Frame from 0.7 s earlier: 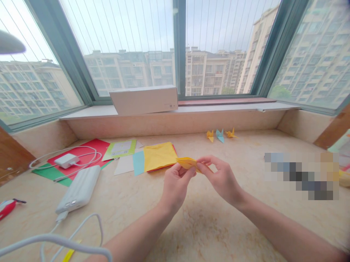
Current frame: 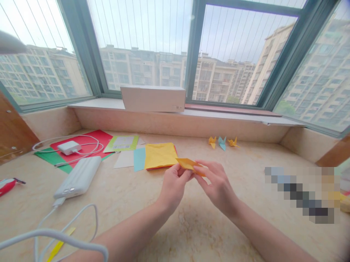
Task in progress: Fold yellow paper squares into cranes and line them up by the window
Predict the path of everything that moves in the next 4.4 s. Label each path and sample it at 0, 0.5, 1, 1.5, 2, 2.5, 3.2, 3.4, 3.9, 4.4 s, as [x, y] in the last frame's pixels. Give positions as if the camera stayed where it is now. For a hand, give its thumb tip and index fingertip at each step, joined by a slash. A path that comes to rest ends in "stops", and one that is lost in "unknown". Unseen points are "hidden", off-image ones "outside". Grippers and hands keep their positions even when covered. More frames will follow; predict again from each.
left hand: [195, 169]/[195, 164] [197, 169]/[196, 166] [196, 169]/[200, 167] [197, 170]/[201, 168] [196, 169]/[202, 167] [196, 171]/[200, 168] [195, 171]/[197, 174] [194, 169]/[194, 176] [195, 167]/[197, 165] [194, 169]/[198, 165]
right hand: [198, 175]/[193, 169] [200, 175]/[192, 167] [198, 173]/[193, 166] [199, 175]/[191, 169] [198, 174]/[195, 165] [197, 174]/[196, 167] [197, 177]/[193, 170] [199, 178]/[191, 170] [203, 171]/[203, 163] [199, 177]/[195, 173]

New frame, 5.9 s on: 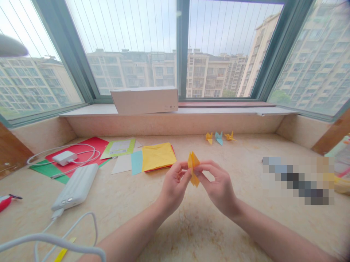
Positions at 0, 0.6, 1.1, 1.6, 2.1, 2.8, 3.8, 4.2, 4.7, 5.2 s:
folded yellow paper crane: [193, 167] [188, 164] [187, 163] [188, 165] [189, 165] [189, 165] [193, 164] [195, 163] [196, 162] [193, 165]
right hand: [197, 172]/[194, 172] [193, 176]/[188, 166] [194, 171]/[193, 167] [198, 169]/[193, 166] [195, 167]/[192, 166] [195, 165]/[193, 168] [195, 164]/[193, 164] [197, 163]/[196, 162] [198, 162]/[197, 161] [195, 165]/[193, 167]

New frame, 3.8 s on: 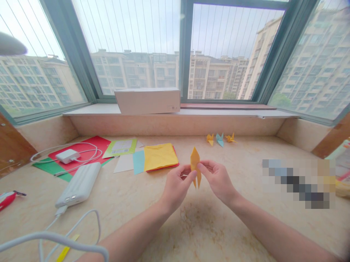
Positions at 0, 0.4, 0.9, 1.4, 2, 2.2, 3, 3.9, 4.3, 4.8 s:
left hand: [198, 172]/[198, 169] [199, 173]/[199, 170] [199, 171]/[199, 172] [196, 168]/[195, 171] [194, 168]/[191, 160] [195, 168]/[191, 161] [195, 169]/[193, 170] [195, 169]/[194, 165] stops

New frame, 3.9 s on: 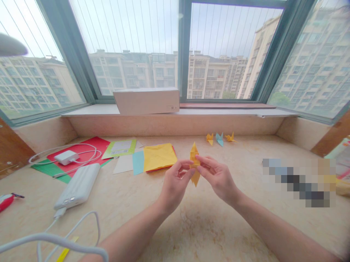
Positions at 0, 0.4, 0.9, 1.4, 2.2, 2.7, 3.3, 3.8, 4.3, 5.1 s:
right hand: [198, 168]/[195, 158] [196, 169]/[193, 158] [201, 169]/[197, 169] [199, 168]/[199, 161] [197, 167]/[195, 169] [195, 171]/[190, 164] [198, 167]/[193, 160] stops

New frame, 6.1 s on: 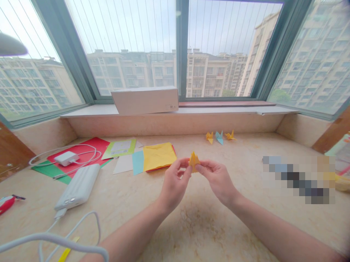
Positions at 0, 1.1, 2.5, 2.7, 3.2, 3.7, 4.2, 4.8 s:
folded yellow paper crane: [194, 162] [200, 167] [195, 162] stops
left hand: [193, 167]/[192, 162] [200, 170]/[200, 171] [195, 168]/[193, 160] [195, 167]/[194, 165] [192, 167]/[193, 167] [193, 165]/[191, 163] [196, 169]/[195, 164] [194, 166]/[196, 165]
right hand: [196, 166]/[193, 164] [202, 161]/[199, 158] [198, 166]/[198, 165] [200, 167]/[199, 167] [201, 168]/[198, 170] [198, 167]/[197, 162] [199, 167]/[198, 166] [199, 163]/[198, 165]

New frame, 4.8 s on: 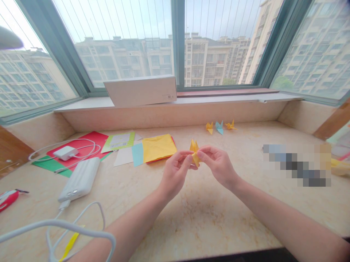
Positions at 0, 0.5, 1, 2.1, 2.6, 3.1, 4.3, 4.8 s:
folded yellow paper crane: [195, 154] [195, 153] [193, 154] [189, 157] [195, 157] [196, 157] [195, 153] [194, 154]
left hand: [193, 156]/[195, 156] [195, 159]/[195, 157] [193, 156]/[189, 153] [191, 157]/[190, 150] [194, 158]/[194, 152] [199, 163]/[195, 158] [195, 158]/[192, 155] [193, 156]/[188, 149]
right hand: [198, 153]/[197, 155] [198, 154]/[197, 156] [198, 157]/[198, 155] [196, 162]/[191, 160] [201, 156]/[194, 152] [200, 158]/[198, 155] [198, 158]/[199, 160] [197, 155]/[197, 150]

